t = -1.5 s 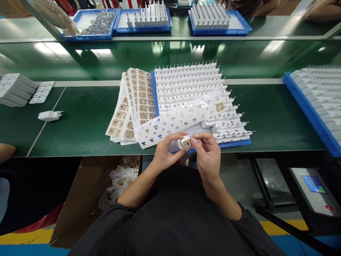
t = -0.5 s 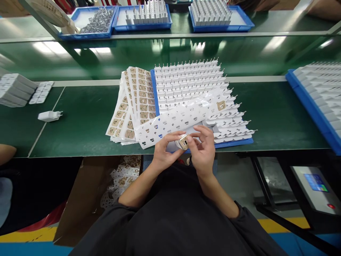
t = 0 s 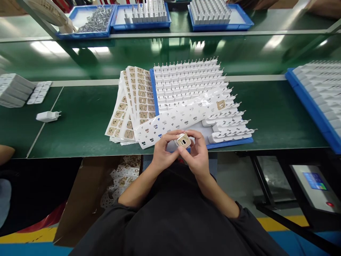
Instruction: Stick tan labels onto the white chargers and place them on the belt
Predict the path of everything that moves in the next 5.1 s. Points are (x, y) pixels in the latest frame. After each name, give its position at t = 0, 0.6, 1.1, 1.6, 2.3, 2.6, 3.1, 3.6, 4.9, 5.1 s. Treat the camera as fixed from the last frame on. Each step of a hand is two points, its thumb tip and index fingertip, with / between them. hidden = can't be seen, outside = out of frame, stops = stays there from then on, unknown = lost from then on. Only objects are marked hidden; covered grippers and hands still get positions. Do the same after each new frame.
white charger: (182, 142) (180, 144) (181, 146) (152, 139) (73, 123) (74, 122) (69, 122) (61, 122) stops
nearly empty label backing sheet: (181, 117) (181, 117) (181, 117) (181, 117) (181, 117) (181, 117) (181, 117) (171, 118) (177, 117) (177, 117)
tan label: (184, 141) (183, 147) (183, 148) (170, 174) hidden hidden hidden hidden hidden hidden
tan label: (221, 105) (221, 105) (221, 105) (221, 105) (221, 105) (221, 105) hidden hidden (209, 146) (217, 143)
left hand: (185, 149)/(179, 139) (185, 149)/(181, 146) (187, 151)/(181, 144) (166, 142)/(150, 130) (89, 121)/(68, 123) (90, 122)/(67, 121) unknown
right hand: (180, 147)/(186, 134) (186, 143)/(187, 139) (187, 141)/(185, 139) (169, 167)/(168, 167) (142, 179)/(138, 178) (190, 168)/(178, 168) (222, 105)/(217, 105) (220, 104)/(218, 107) (217, 144)/(215, 143) (223, 140)/(221, 140)

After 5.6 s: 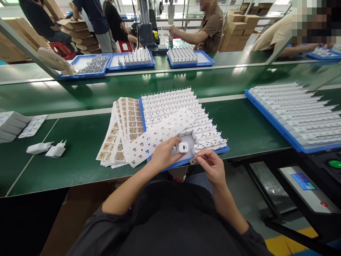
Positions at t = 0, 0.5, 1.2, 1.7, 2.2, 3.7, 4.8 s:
white charger: (183, 147) (177, 152) (170, 156) (171, 156) (171, 157) (172, 153) (167, 158)
tan label: (193, 161) (180, 162) (176, 158) (175, 157) (174, 157) (176, 155) (170, 161)
left hand: (185, 152)/(182, 142) (184, 157)/(179, 143) (178, 155)/(171, 152) (177, 163)/(174, 151) (176, 163)/(175, 152) (175, 160)/(172, 153) (173, 164)/(169, 156)
right hand: (197, 157)/(198, 156) (185, 157)/(185, 156) (179, 153)/(182, 151) (179, 153)/(182, 150) (178, 154)/(181, 151) (172, 155)/(176, 152) (174, 154)/(171, 154)

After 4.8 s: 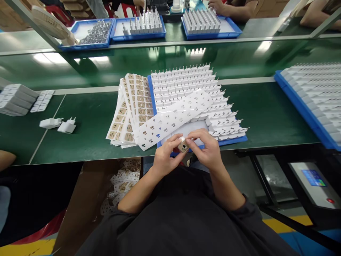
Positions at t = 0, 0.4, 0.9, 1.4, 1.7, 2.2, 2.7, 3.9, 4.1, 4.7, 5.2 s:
white charger: (182, 144) (105, 140) (58, 131) (67, 130) hidden hidden hidden hidden hidden hidden hidden
nearly empty label backing sheet: (175, 119) (175, 119) (175, 119) (175, 119) (168, 119) (95, 193) (108, 176) hidden hidden hidden hidden
full sheet of tan labels: hidden hidden hidden hidden hidden (144, 110) (144, 110) (144, 110) (142, 114) (142, 127) (182, 120)
tan label: (183, 147) (148, 187) hidden hidden hidden hidden hidden hidden hidden hidden hidden
left hand: (186, 151)/(183, 142) (131, 138)/(121, 129) (82, 128)/(69, 128) (139, 119)/(136, 117) (156, 123)/(153, 124) (83, 191)/(88, 186) (132, 169)/(133, 172) (139, 137)/(139, 140) (132, 135)/(132, 136) (162, 161)/(165, 157) (150, 128)/(148, 123)
right hand: (188, 141)/(185, 140) (143, 181)/(145, 181) (133, 181)/(129, 179) (158, 170)/(153, 169) (163, 168)/(159, 167) (159, 171)/(156, 170) unknown

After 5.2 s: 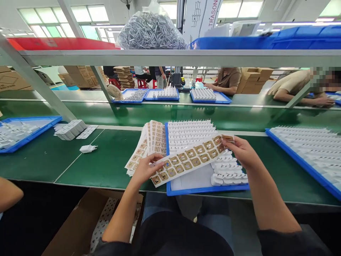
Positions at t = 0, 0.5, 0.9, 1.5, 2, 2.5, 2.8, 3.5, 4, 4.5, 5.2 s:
white charger: hidden hidden hidden hidden hidden hidden hidden (201, 175) (193, 182) (192, 178) (191, 179)
full sheet of tan labels: (189, 159) (193, 152) (203, 152) (203, 151) (204, 152) (196, 150) stops
tan label: hidden hidden hidden hidden hidden (194, 172) (222, 195) (216, 200) (198, 189) (196, 191) (196, 178)
left hand: (164, 162)/(162, 158) (175, 151)/(174, 146) (174, 151)/(174, 148) (175, 152)/(173, 150) (176, 154)/(172, 150) (163, 142)/(163, 140) (163, 140)/(163, 137) (203, 176)/(199, 169) (196, 191)/(196, 174) (195, 185)/(194, 169) (192, 188)/(193, 173)
right hand: (221, 141)/(217, 140) (208, 144)/(205, 136) (178, 159)/(173, 153) (176, 159)/(170, 156) (175, 159)/(171, 160) (196, 172)/(195, 174) (228, 197)/(227, 197) (222, 196)/(221, 197) (202, 182)/(202, 183) (200, 184)/(199, 185) (201, 173)/(201, 175)

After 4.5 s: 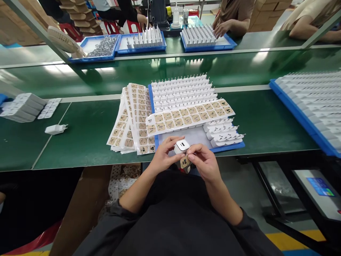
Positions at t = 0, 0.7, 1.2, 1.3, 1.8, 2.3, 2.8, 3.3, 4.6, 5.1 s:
white charger: (182, 147) (180, 148) (180, 148) (180, 148) (180, 147) (179, 144) (179, 145) (178, 145) (171, 152) (175, 152)
tan label: (185, 162) (186, 148) (185, 149) (184, 149) (183, 148) (180, 145) (180, 149) (180, 149) (177, 156) (179, 157)
left hand: (185, 155)/(184, 138) (183, 156)/(183, 142) (183, 157)/(183, 142) (183, 157)/(182, 142) (182, 156)/(182, 143) (180, 154)/(177, 142) (180, 153)/(177, 147) (180, 153)/(177, 148) (177, 157)/(176, 159) (179, 158)/(177, 156)
right hand: (190, 154)/(189, 154) (191, 143)/(192, 144) (190, 144)/(190, 143) (189, 144)/(190, 143) (187, 143)/(187, 143) (181, 147)/(183, 140) (183, 146)/(182, 142) (183, 146)/(182, 143) (180, 151)/(178, 150) (182, 150)/(179, 149)

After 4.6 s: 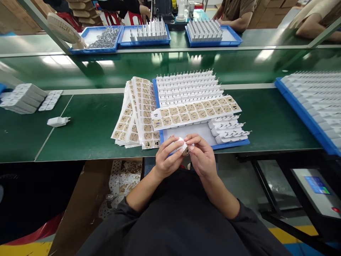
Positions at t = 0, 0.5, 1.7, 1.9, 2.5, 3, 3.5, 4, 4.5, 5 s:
white charger: (182, 146) (186, 146) (76, 125) (73, 126) stops
tan label: hidden hidden hidden hidden hidden (159, 125) (166, 125) (167, 124) (171, 119) (170, 121)
left hand: (184, 152)/(185, 154) (187, 153)/(186, 150) (83, 128)/(74, 125) (87, 124)/(77, 121) (156, 112)/(155, 109) (159, 113)/(157, 109) (163, 125)/(160, 112) (165, 126)/(162, 113) (163, 125)/(160, 111) (160, 123)/(162, 120)
right hand: (188, 146)/(187, 145) (190, 145)/(187, 144) (153, 173)/(147, 174) (159, 180)/(153, 182) (157, 121)/(153, 120) (161, 123)/(159, 124) (168, 122)/(167, 123) (166, 125)/(167, 122) (170, 118)/(171, 120) (175, 120)/(175, 120)

